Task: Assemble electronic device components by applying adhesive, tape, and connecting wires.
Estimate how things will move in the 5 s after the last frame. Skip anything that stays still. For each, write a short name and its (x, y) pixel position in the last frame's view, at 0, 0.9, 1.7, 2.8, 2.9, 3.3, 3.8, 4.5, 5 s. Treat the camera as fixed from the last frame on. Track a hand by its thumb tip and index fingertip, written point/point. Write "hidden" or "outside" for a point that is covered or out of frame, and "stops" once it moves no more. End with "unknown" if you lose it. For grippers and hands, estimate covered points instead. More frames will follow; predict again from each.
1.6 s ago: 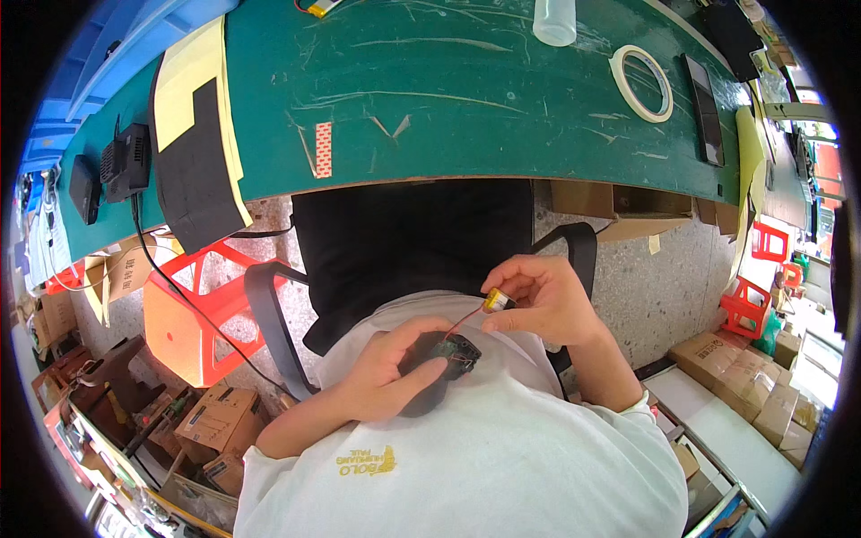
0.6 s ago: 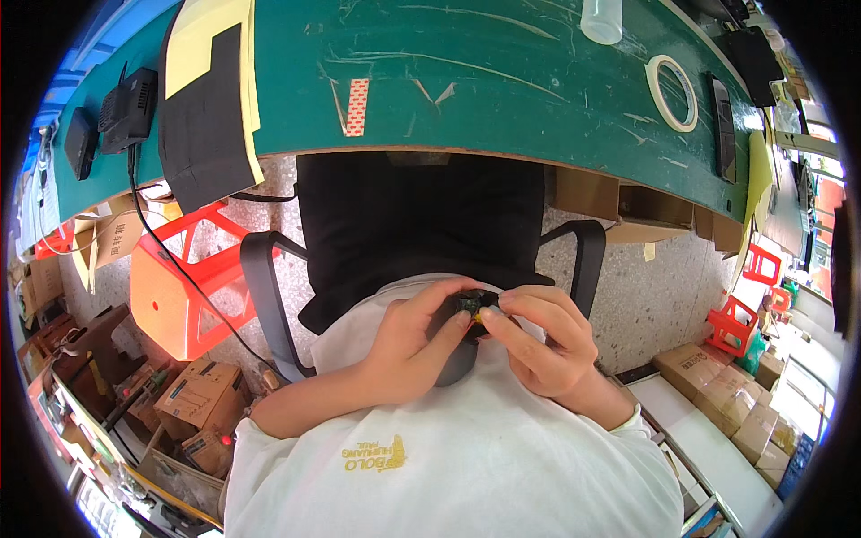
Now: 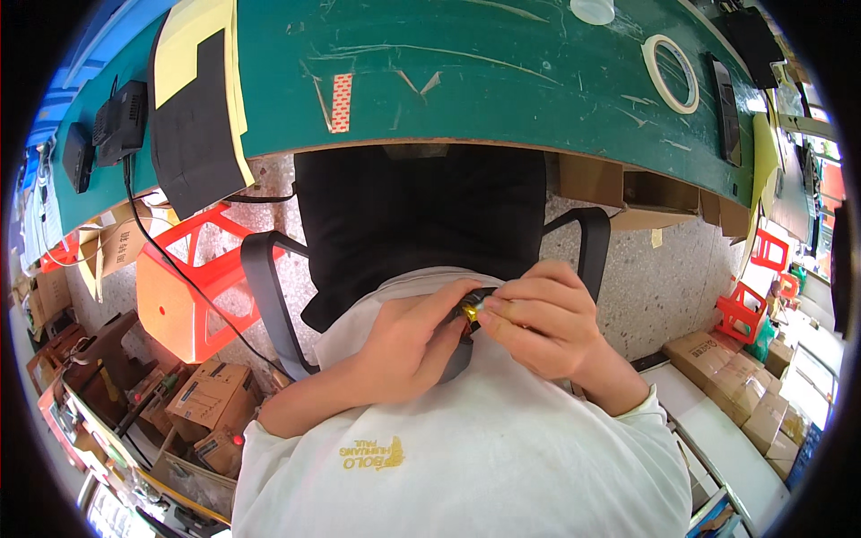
black device housing with wired battery: (460, 330) (437, 330) (438, 333) (444, 301) (447, 296) (465, 294) (473, 312) stops
translucent glue bottle: (592, 8) (592, 8) (592, 8) (592, 8) (592, 8) (653, 12) (581, 286) (559, 288) (576, 286)
left hand: (456, 322)/(478, 286) (435, 303)/(460, 280) (428, 309)/(443, 288) (445, 310)/(453, 241) (452, 319)/(459, 241) (475, 329)/(478, 240) (482, 344)/(495, 259) (481, 347)/(498, 267) (478, 347)/(498, 270)
right hand: (498, 320)/(496, 311) (455, 309)/(464, 281) (461, 314)/(466, 289) (624, 148)/(615, 121) (654, 65)/(632, 16) (663, 38)/outside (589, 306)/(607, 226) (548, 311)/(569, 240) (567, 301)/(583, 237)

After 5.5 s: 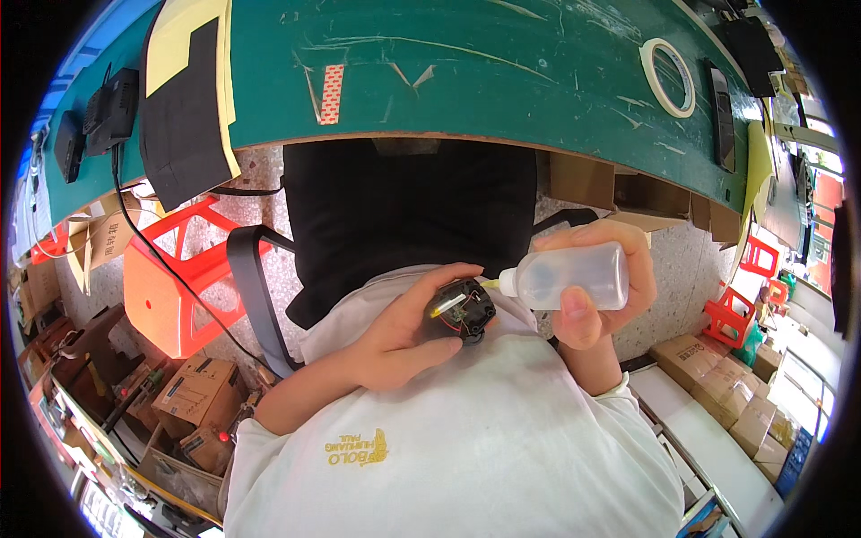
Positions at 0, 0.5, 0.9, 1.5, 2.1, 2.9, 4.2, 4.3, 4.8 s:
black device housing with wired battery: (459, 312) (453, 303) (454, 301) (452, 301) (451, 299) (448, 297) (432, 268) (426, 251) (421, 224)
translucent glue bottle: (568, 278) (575, 280) (568, 278) (552, 288) (548, 291) (552, 286) (618, 43) (625, 55) (625, 55)
left hand: (462, 348)/(480, 270) (457, 341)/(469, 260) (457, 339)/(467, 257) (457, 340)/(467, 256) (458, 339)/(467, 255) (453, 331)/(464, 248) (443, 311)/(435, 217) (441, 297)/(426, 198) (445, 265)/(396, 159)
right hand: (561, 288)/(581, 230) (574, 291)/(584, 235) (563, 287)/(574, 238) (543, 300)/(555, 249) (538, 310)/(547, 253) (541, 296)/(550, 247) (634, 84)/(629, 28) (641, 117)/(648, 67) (459, 285)/(484, 230)

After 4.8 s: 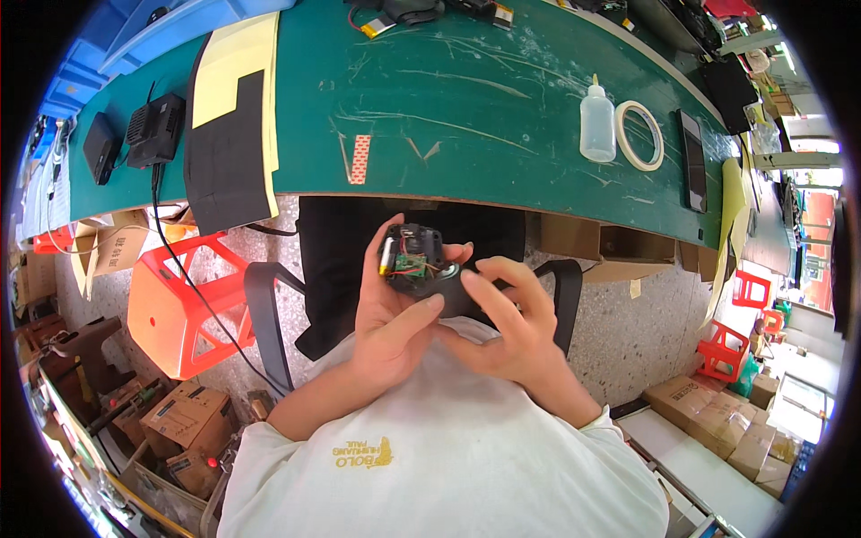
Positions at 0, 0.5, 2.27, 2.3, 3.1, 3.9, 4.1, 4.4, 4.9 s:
black device housing with wired battery: (424, 269) (428, 280) (445, 330) (445, 331) (412, 304) (436, 378) (421, 364) (438, 335) (407, 278)
left hand: (442, 302)/(405, 215) (405, 292)/(425, 226) (461, 350)/(451, 294) (461, 350)/(452, 295) (387, 313)/(402, 268) (434, 395)/(415, 363) (418, 378)/(409, 354) (431, 351)/(444, 300) (398, 258)/(409, 255)
right hand: (453, 322)/(474, 274) (468, 325)/(455, 294) (456, 347)/(449, 300) (456, 348)/(450, 302) (424, 335)/(458, 306) (424, 403)/(448, 371) (423, 390)/(455, 364) (423, 348)/(471, 329) (644, 164)/(661, 153)

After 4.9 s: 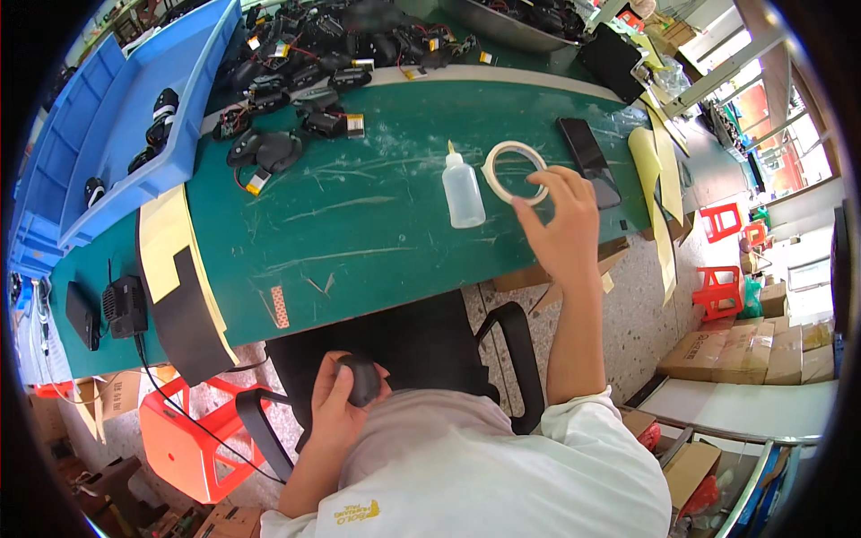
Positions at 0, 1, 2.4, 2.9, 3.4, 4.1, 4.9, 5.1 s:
black device housing with wired battery: (358, 379) (373, 373) (359, 347) (369, 357) (361, 362) (362, 392) (373, 410) (375, 409)
roll of masking tape: (517, 172) (514, 163) (521, 275) (440, 351) (435, 351) (453, 353) (448, 369) (447, 365)
left hand: (345, 367)/(355, 360) (379, 366)/(373, 352) (375, 355)/(351, 320) (369, 362)/(354, 324) (374, 357)/(351, 333) (344, 378)/(367, 357) (334, 378)/(396, 381) (371, 414)/(404, 379)
right hand: (527, 201)/(539, 183) (496, 184)/(491, 176) (527, 311)/(532, 296) (425, 393)/(421, 371) (424, 392)/(418, 373) (455, 391)/(400, 394) (434, 411)/(398, 415) (428, 408)/(401, 407)

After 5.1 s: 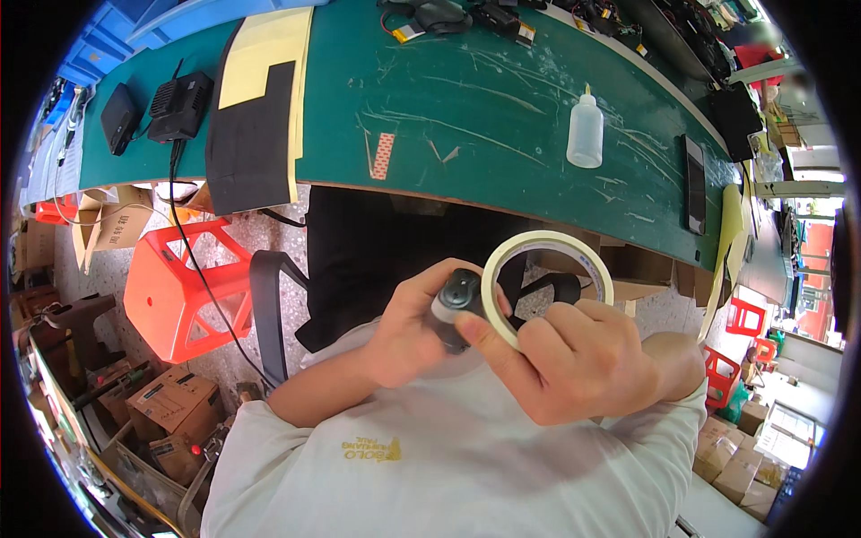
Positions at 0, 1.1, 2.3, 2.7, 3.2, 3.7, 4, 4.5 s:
black device housing with wired battery: (456, 308) (458, 333) (421, 352) (438, 331) (423, 376) (420, 337) (431, 362) (425, 389)
roll of masking tape: (548, 292) (543, 287) (521, 322) (519, 315) (524, 329) (515, 307) (512, 312) (492, 334)
left hand: (461, 309)/(495, 289) (462, 334)/(487, 301) (394, 294)/(453, 344) (444, 340)/(459, 320) (403, 388)/(456, 361) (461, 393)/(448, 315) (451, 385)/(450, 312) (434, 400)/(448, 339)
right hand: (505, 330)/(489, 316) (515, 340)/(487, 319) (509, 373)/(473, 356) (503, 364)/(476, 346) (494, 385)/(470, 368) (494, 346)/(467, 325) (489, 354)/(463, 337) (478, 376)/(447, 363)

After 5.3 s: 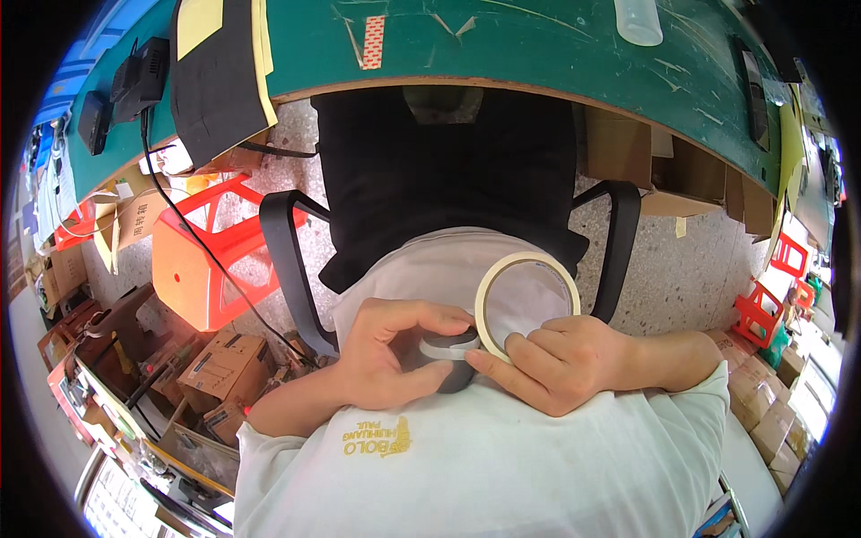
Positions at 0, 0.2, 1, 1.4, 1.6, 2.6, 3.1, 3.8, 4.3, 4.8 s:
black device housing with wired battery: (445, 358) (448, 361) (437, 356) (479, 308) (502, 241) hidden hidden hidden hidden hidden
roll of masking tape: (527, 307) (530, 309) (745, 85) (719, 64) stops
black device housing with wired battery: outside outside outside outside outside outside outside outside (555, 194) (509, 190)
left hand: (453, 368)/(469, 328) (460, 368)/(466, 341) (451, 363)/(454, 343) (484, 287)/(503, 241) (493, 279)/(492, 147) unknown
right hand: (524, 358)/(489, 350) (523, 361)/(489, 353) (730, 91)/(728, 62) (658, 115)/(692, 105) (482, 260)/(526, 234) (669, 54)/(688, 97) (649, 51)/(674, 87) (663, 110)/(690, 107) (572, 195)/(602, 133) (538, 225)/(574, 170)

